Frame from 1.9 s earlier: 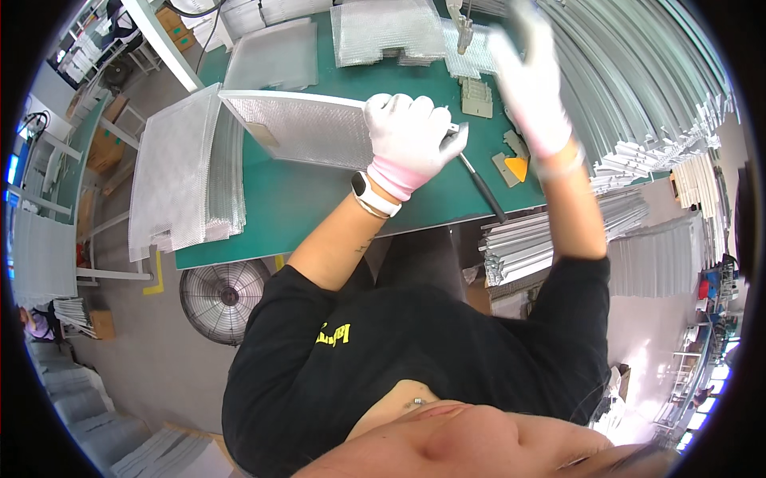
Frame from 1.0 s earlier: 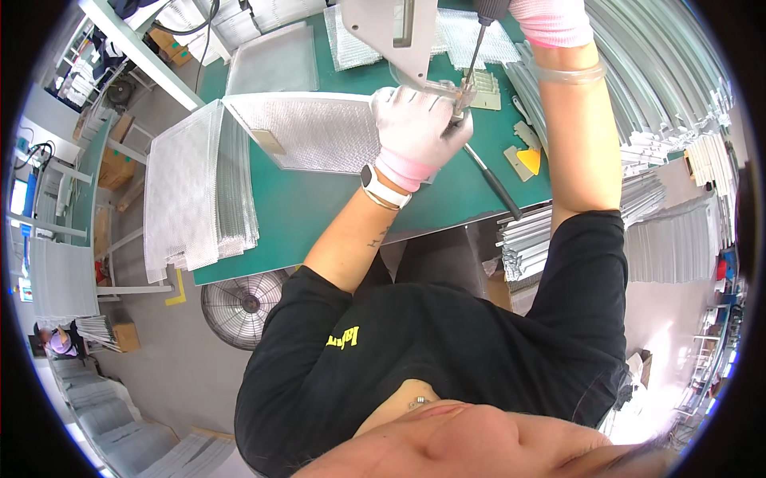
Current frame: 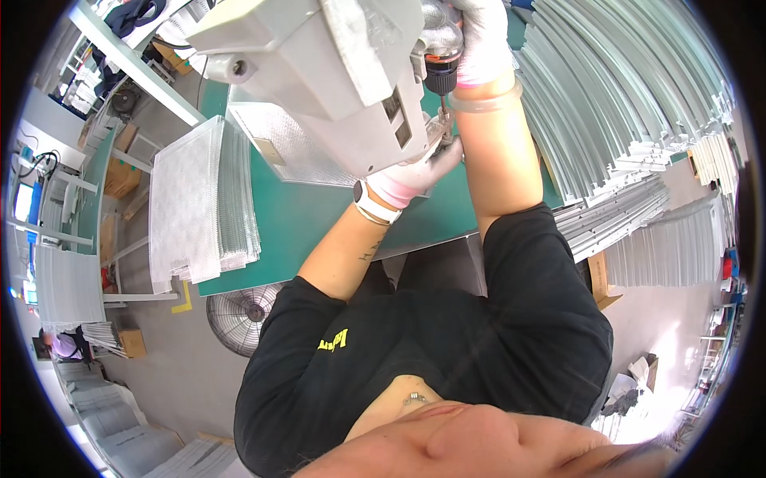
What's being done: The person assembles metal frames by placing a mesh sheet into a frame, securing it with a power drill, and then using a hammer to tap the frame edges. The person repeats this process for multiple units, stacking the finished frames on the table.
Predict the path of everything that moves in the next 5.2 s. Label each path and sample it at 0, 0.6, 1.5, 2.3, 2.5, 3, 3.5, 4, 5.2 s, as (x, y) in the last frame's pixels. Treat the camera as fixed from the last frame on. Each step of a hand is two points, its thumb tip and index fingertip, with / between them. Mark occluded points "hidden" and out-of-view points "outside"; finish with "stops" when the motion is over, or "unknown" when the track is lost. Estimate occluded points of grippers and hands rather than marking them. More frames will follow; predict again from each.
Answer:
metal-framed mesh filter panel: (314, 153) (330, 151) (329, 161) (315, 176) (316, 174) (324, 164) stops
orange power screwdriver with grey screw feeder: (371, 54) (442, 24) (450, 53) (443, 69) (459, 56) (446, 40) (462, 19) (442, 32) (477, 66)
left hand: (456, 134)/(449, 128) (454, 142)/(447, 123) (425, 154)/(432, 138) (414, 179)/(431, 155) (423, 174)/(429, 162) (423, 153)/(430, 143) (421, 151)/(433, 136) (418, 154)/(427, 140) (418, 140)/(418, 127)

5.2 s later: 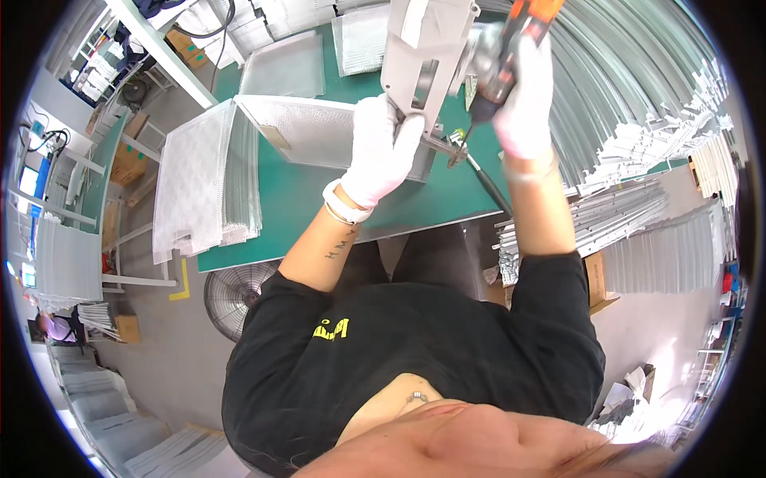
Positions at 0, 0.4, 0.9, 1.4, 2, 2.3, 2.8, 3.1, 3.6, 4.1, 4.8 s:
metal-framed mesh filter panel: (328, 133) (330, 134) (332, 183) (338, 181) (338, 219) stops
orange power screwdriver with grey screw feeder: (464, 48) (484, 40) (494, 30) (522, 10) (431, 57) (448, 44) (433, 56) (429, 55) (405, 38) (401, 41) (501, 87)
left hand: (414, 120)/(415, 109) (421, 120)/(421, 103) (394, 234)/(387, 231) (371, 269)/(379, 232) (407, 13)/outside outside outside outside outside outside (461, 141)/(500, 44)
right hand: (524, 35)/(508, 18) (556, 13)/(536, 3) outside unknown

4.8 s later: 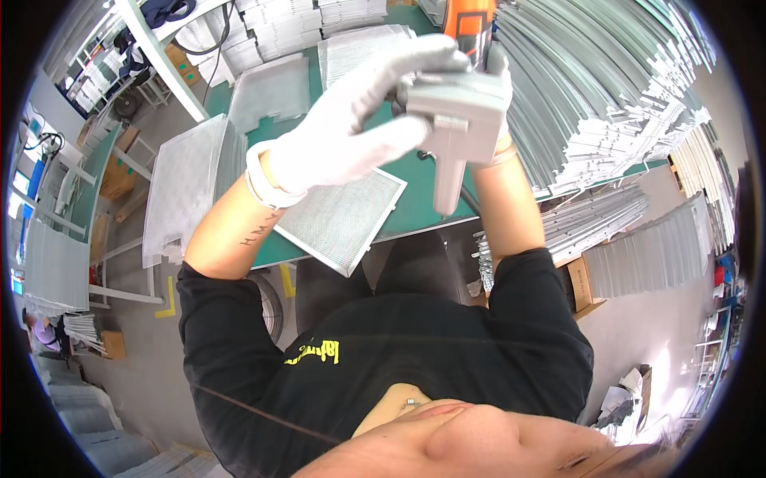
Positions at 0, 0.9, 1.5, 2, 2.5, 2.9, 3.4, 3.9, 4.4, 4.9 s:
orange power screwdriver with grey screw feeder: (461, 90) (456, 219) (442, 158) (437, 139) (437, 137) (422, 127) (431, 142) (423, 155) (425, 164) (424, 162)
left hand: (423, 130)/(451, 49) (513, 148)/(566, 119) (443, 254)/(448, 153) (442, 222)/(419, 111) (430, 188)/(437, 142) (432, 179)/(431, 137) (442, 191)/(442, 152) (429, 197)/(438, 148) (448, 221)/(427, 144) (425, 184)/(421, 157)
right hand: (495, 49)/(440, 34) (472, 146)/(411, 134) (468, 149)/(427, 126) (483, 181)/(477, 173) (484, 202)/(477, 187) (548, 207)/(537, 157) (445, 211)/(433, 204) (430, 216)/(422, 209) (423, 205)/(413, 195) (419, 197)/(403, 183)

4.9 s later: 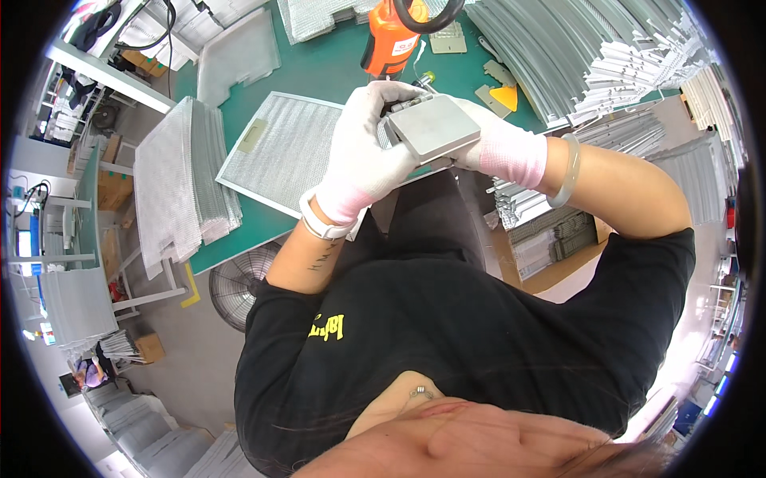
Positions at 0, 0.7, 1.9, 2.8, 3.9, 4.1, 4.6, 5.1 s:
orange power screwdriver with grey screw feeder: (413, 102) (396, 81) (396, 84) (390, 88) stops
left hand: (418, 128)/(409, 96) (389, 95)/(395, 108) (397, 113)/(407, 93) (394, 120)/(403, 98) (399, 122)/(405, 100) (403, 123)/(407, 101) stops
right hand: (414, 145)/(391, 130) (415, 144)/(406, 136) (428, 120)/(411, 132) (422, 123)/(411, 141) (415, 127)/(409, 141) (426, 130)/(420, 148) (427, 124)/(418, 147) (429, 129)/(425, 153)

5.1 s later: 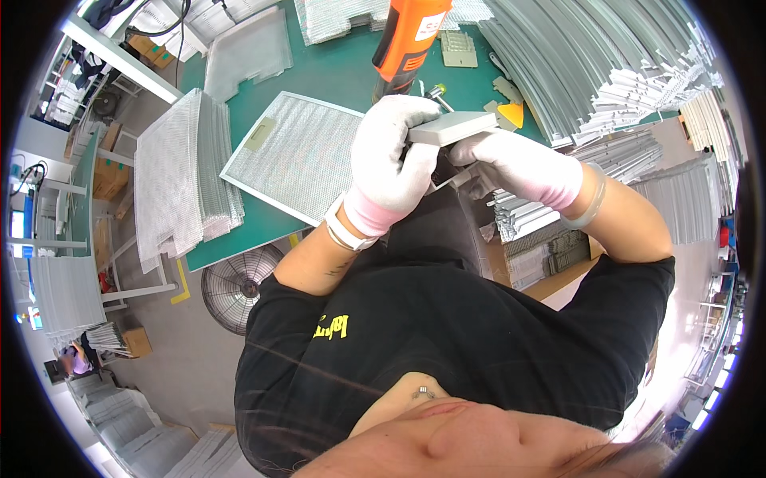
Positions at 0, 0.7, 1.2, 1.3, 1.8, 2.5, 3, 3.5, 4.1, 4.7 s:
metal-framed mesh filter panel: (303, 155) (303, 155) (303, 155) (303, 155) (303, 155) (303, 155) (303, 155) (303, 155) (314, 162) (270, 137)
orange power screwdriver with grey screw feeder: (413, 98) (416, 98) (408, 94) (412, 86) (416, 91) (395, 83) (394, 56) (422, 109) (432, 19) outside
left hand: (428, 135)/(430, 116) (430, 138)/(432, 117) (415, 120)/(423, 106) (411, 114)/(422, 98) (414, 187)/(422, 127) (425, 175)/(416, 119) (430, 155)/(401, 89) (366, 143)/(403, 117) (349, 230)/(364, 202) (373, 214)/(383, 197)
right hand: (448, 141)/(441, 164) (441, 143)/(437, 163) (453, 144)/(432, 154) (453, 163)/(427, 137) (437, 193)/(431, 108) (464, 126)/(454, 114) (401, 154)/(373, 127) (426, 76)/(423, 12) outside unknown

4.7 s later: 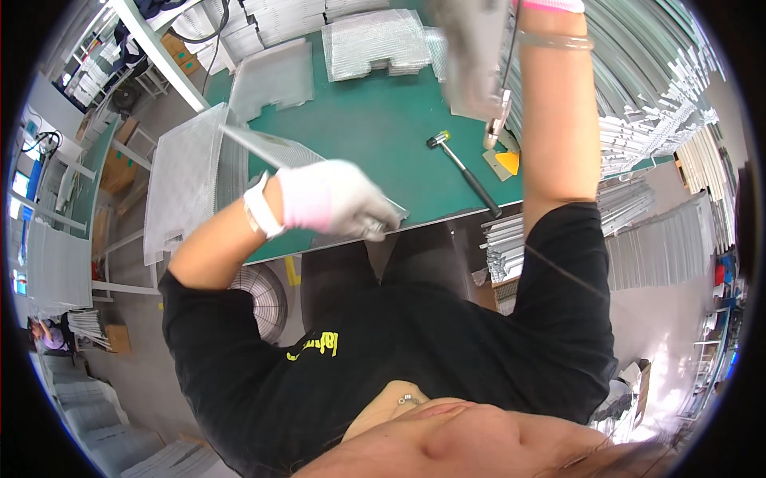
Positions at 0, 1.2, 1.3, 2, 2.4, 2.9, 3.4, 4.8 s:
metal-framed mesh filter panel: (293, 158) (338, 130) (339, 129) (249, 96) (323, 135) (330, 136) (348, 227) (407, 266)
orange power screwdriver with grey screw feeder: (479, 36) (401, 38) (402, 38) (373, 61) (389, 65) (404, 41) (531, 65) (345, 142)
left hand: (375, 239)/(385, 225) (444, 152)/(446, 131) (446, 152)/(447, 130) (443, 155)/(432, 136) (443, 152)/(428, 134) (429, 158)/(417, 148) (326, 319)/(331, 311) (391, 258)/(383, 236)

